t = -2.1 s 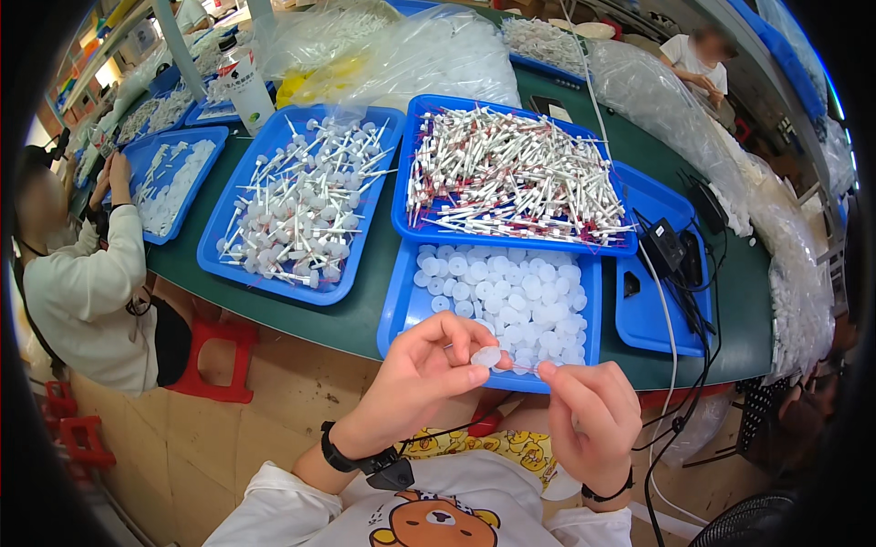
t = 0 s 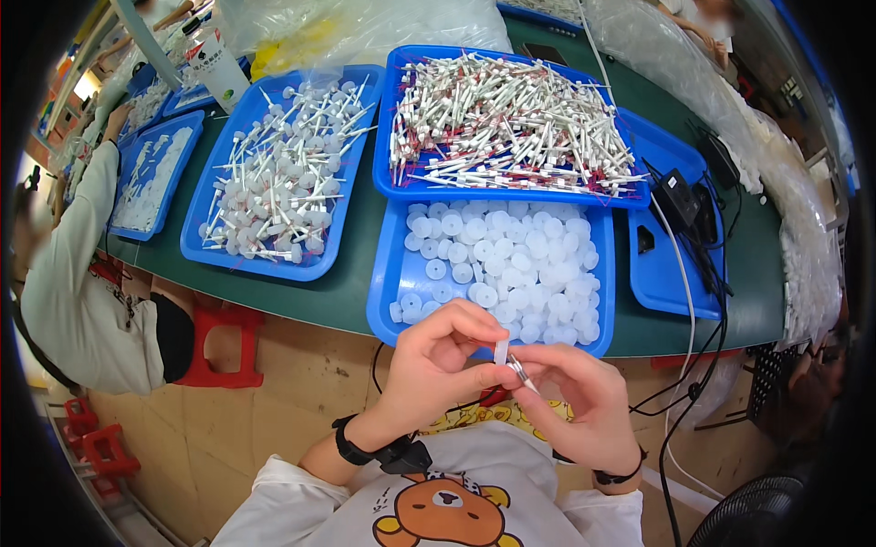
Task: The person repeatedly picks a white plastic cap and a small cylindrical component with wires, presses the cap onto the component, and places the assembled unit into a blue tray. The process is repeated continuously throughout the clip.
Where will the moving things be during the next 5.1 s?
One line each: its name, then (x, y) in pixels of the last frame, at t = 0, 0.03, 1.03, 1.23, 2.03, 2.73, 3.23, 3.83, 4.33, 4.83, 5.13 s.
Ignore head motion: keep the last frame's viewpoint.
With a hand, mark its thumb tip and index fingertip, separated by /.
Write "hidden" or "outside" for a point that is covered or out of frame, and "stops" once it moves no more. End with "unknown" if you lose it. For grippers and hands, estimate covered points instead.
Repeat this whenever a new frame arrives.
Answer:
white plastic cap: (501, 351) (500, 354) (480, 382) (332, 223) hidden hidden hidden hidden hidden hidden hidden
white cylindrical component with red wires: (521, 375) (521, 375) (496, 383) (366, 211) hidden hidden hidden hidden hidden hidden hidden
white plastic cap: hidden hidden hidden hidden hidden (471, 327) (470, 345) (495, 383) (478, 377) hidden hidden
white cylindrical component with red wires: hidden hidden hidden hidden hidden (535, 351) (533, 373) (514, 382) (494, 381) hidden hidden
left hand: (506, 381)/(500, 337) (506, 384)/(500, 340) (470, 385)/(470, 354) (353, 251)/(328, 210) (458, 300)/(460, 283) (473, 353)/(474, 306) (458, 374)/(471, 321) (487, 400)/(498, 366) (465, 394)/(474, 361) (381, 282)/(377, 236) (443, 322)/(445, 306)
right hand: (520, 382)/(514, 358) (523, 385)/(517, 360) (504, 381)/(493, 358) (563, 280)/(567, 237) (533, 108)/(542, 106) (542, 367)/(536, 338) (546, 384)/(536, 359) (525, 387)/(526, 369) (500, 387)/(489, 376) (571, 218)/(574, 211) (530, 124)/(530, 113)

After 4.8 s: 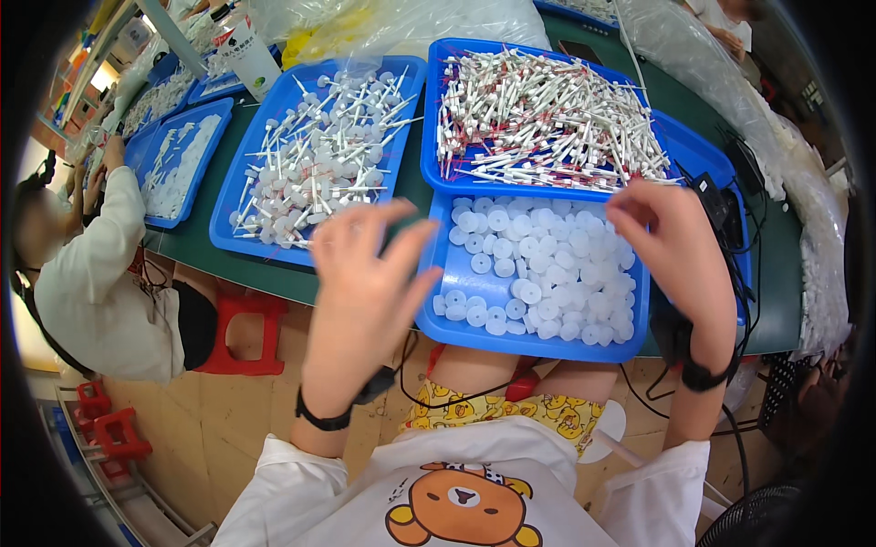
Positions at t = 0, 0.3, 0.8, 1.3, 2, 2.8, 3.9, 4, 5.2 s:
white plastic cap: hidden hidden hidden (485, 296) (526, 364) (535, 380) (516, 398) (511, 394) hidden
white cylindrical component with red wires: hidden hidden (598, 116) (661, 184) hidden hidden (548, 402) (544, 400) hidden
left hand: (424, 276)/(424, 230) (483, 317)/(485, 301) (483, 317)/(479, 310) (491, 307)/(490, 294) (516, 378)/(530, 346) (529, 393)/(542, 359) (510, 407)/(518, 372) (503, 411)/(510, 374) (482, 306)/(487, 294)
right hand: (612, 218)/(614, 212) (570, 123)/(570, 112) (583, 114)/(588, 103) (663, 209)/(654, 172) (551, 403)/(547, 368) (556, 403)/(550, 378) (531, 403)/(520, 393) (526, 405)/(514, 392) (607, 144)/(601, 143)

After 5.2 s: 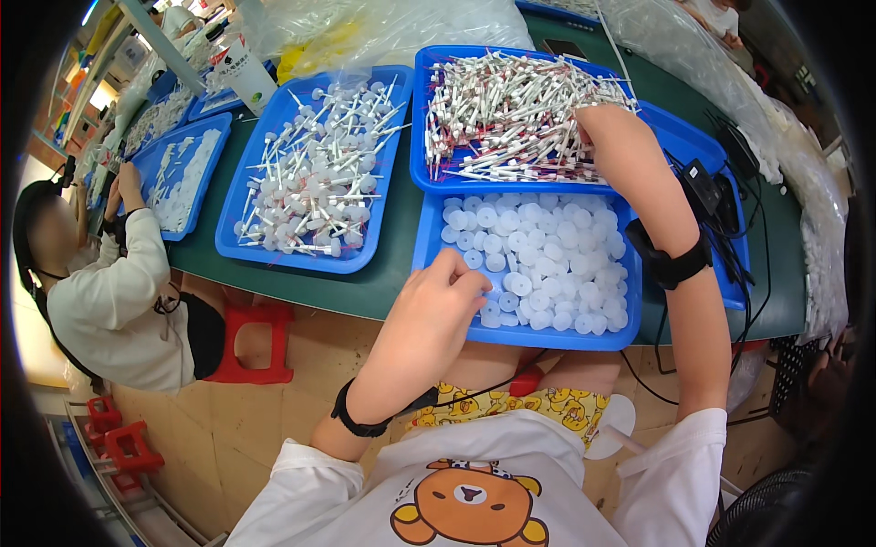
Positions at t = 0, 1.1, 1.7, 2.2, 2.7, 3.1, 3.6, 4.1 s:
white plastic cap: hidden (505, 301) (515, 307) (534, 347) (539, 353) (538, 363) (535, 379) (528, 380)
white cylindrical component with red wires: hidden (622, 115) (656, 95) (642, 365) (624, 363) (572, 368) (554, 382) (545, 381)
left hand: (478, 301)/(482, 288) (503, 317)/(489, 298) (514, 327)/(516, 288) (522, 381)/(527, 323) (530, 386)/(539, 334) (532, 390)/(539, 349) (537, 394)/(535, 368) (528, 398)/(526, 371)
right hand: (594, 138)/(588, 137) (620, 123)/(620, 115) (664, 93)/(654, 90) (619, 374)/(648, 349) (598, 374)/(622, 348) (569, 378)/(582, 358) (554, 388)/(566, 373) (547, 384)/(544, 381)

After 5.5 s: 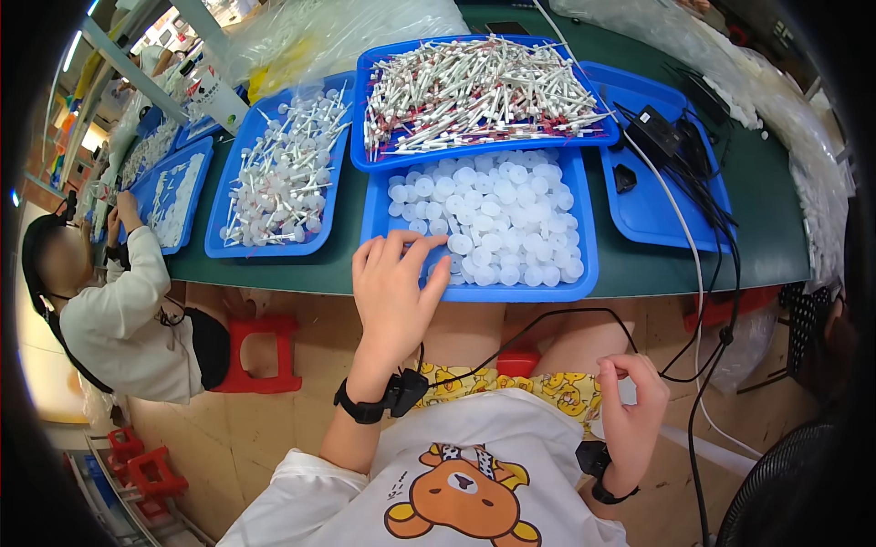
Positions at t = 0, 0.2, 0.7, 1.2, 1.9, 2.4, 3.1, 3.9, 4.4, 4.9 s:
white plastic cap: hidden hidden hidden hidden hidden hidden hidden (453, 258) (471, 259) (474, 265)
left hand: (443, 263)/(438, 245) (448, 259)/(438, 244) (449, 260)/(440, 246) (450, 251)/(441, 245) (449, 247)/(448, 233) (459, 251)/(443, 242) (439, 280)/(424, 260) (456, 271)/(450, 241) (464, 284)/(463, 240) (467, 283)/(471, 237)
right hand: (605, 367)/(608, 366) (611, 375)/(614, 374) (620, 379)/(624, 379) (597, 391)/(601, 389) (584, 407)/(588, 405) (583, 400)/(586, 396) (602, 308)/(604, 298) (539, 98)/(555, 104) (573, 223)/(563, 225) (569, 236)/(560, 226)

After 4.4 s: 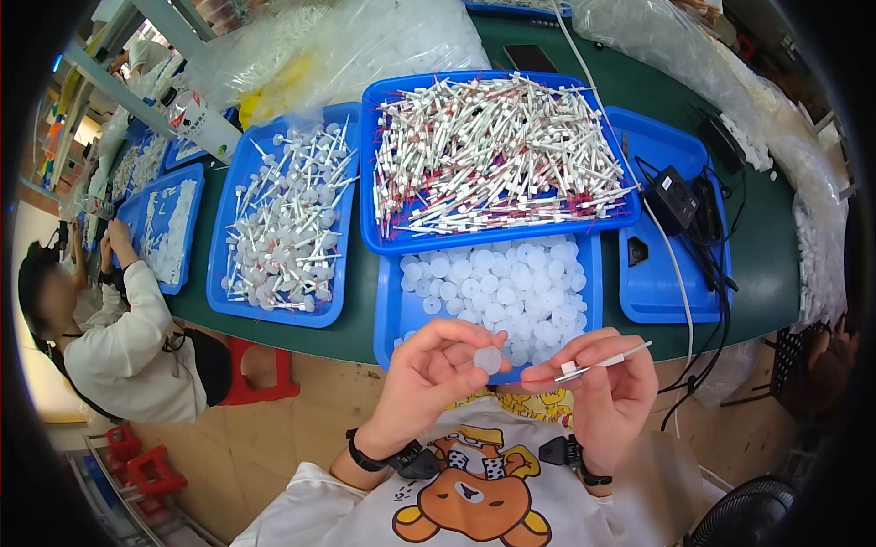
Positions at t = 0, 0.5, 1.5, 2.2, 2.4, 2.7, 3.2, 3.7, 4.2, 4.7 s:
white plastic cap: (487, 360) (490, 368) (500, 370) (497, 395) (492, 398) (408, 356) hidden hidden hidden hidden
white cylindrical component with red wires: (602, 362) (597, 356) (547, 375) (536, 386) (531, 391) (438, 350) hidden hidden hidden hidden
left hand: (480, 381)/(480, 343) (483, 385)/(488, 339) (493, 387)/(499, 349) (501, 409)/(491, 382) (495, 420)/(487, 385) (418, 372)/(400, 342) (421, 347)/(415, 326) (461, 371)/(446, 358) (451, 363)/(463, 332) (463, 358)/(462, 319)
right hand: (588, 360)/(577, 356) (581, 359)/(575, 347) (518, 381)/(522, 362) (509, 396)/(510, 379) (500, 402)/(502, 385) (496, 386)/(496, 350) (553, 347)/(549, 335) (571, 258)/(577, 253) (546, 200)/(550, 193) (562, 185)/(560, 174)

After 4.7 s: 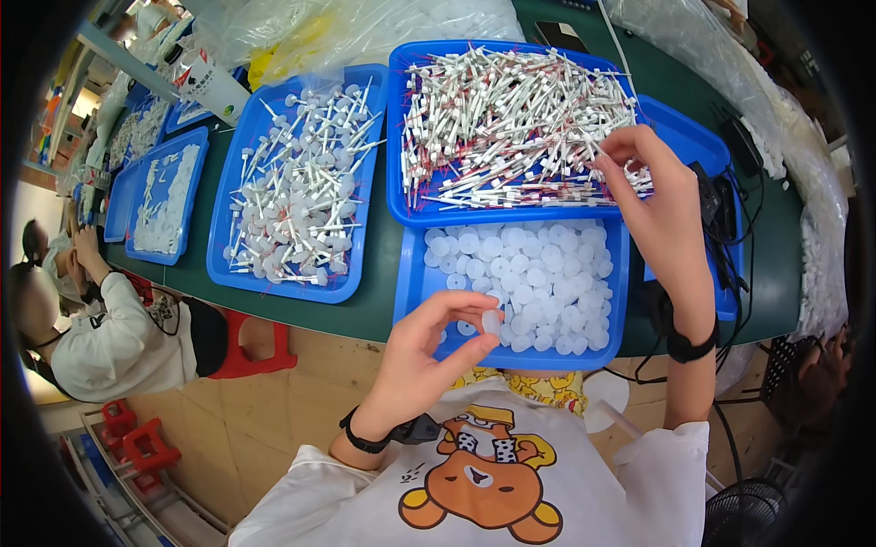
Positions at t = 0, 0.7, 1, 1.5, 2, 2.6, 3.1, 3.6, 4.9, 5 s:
white plastic cap: (491, 323) (489, 347) (494, 353) (512, 350) (518, 367) (507, 409) hidden hidden hidden hidden
white cylindrical component with red wires: (605, 155) (562, 364) (565, 349) (542, 353) (538, 367) (533, 403) hidden hidden hidden hidden
white cylindrical component with red wires: hidden hidden hidden hidden hidden hidden hidden hidden (664, 198) (676, 222)
left hand: (490, 341)/(491, 300) (481, 375)/(488, 325) (483, 378)/(495, 331) (508, 371)/(515, 329) (511, 387)/(516, 354) (504, 423)/(505, 392) (393, 294)/(394, 268) (455, 334)/(459, 322) (528, 332)/(531, 300) (531, 334)/(533, 299)
right hand: (603, 169)/(603, 158) (567, 367)/(558, 353) (572, 351)/(564, 341) (566, 376)/(555, 344) (535, 378)/(546, 355) (520, 403)/(503, 395) (582, 298)/(584, 282) (571, 189)/(576, 184) (643, 209)/(652, 197) (650, 227)/(664, 213)

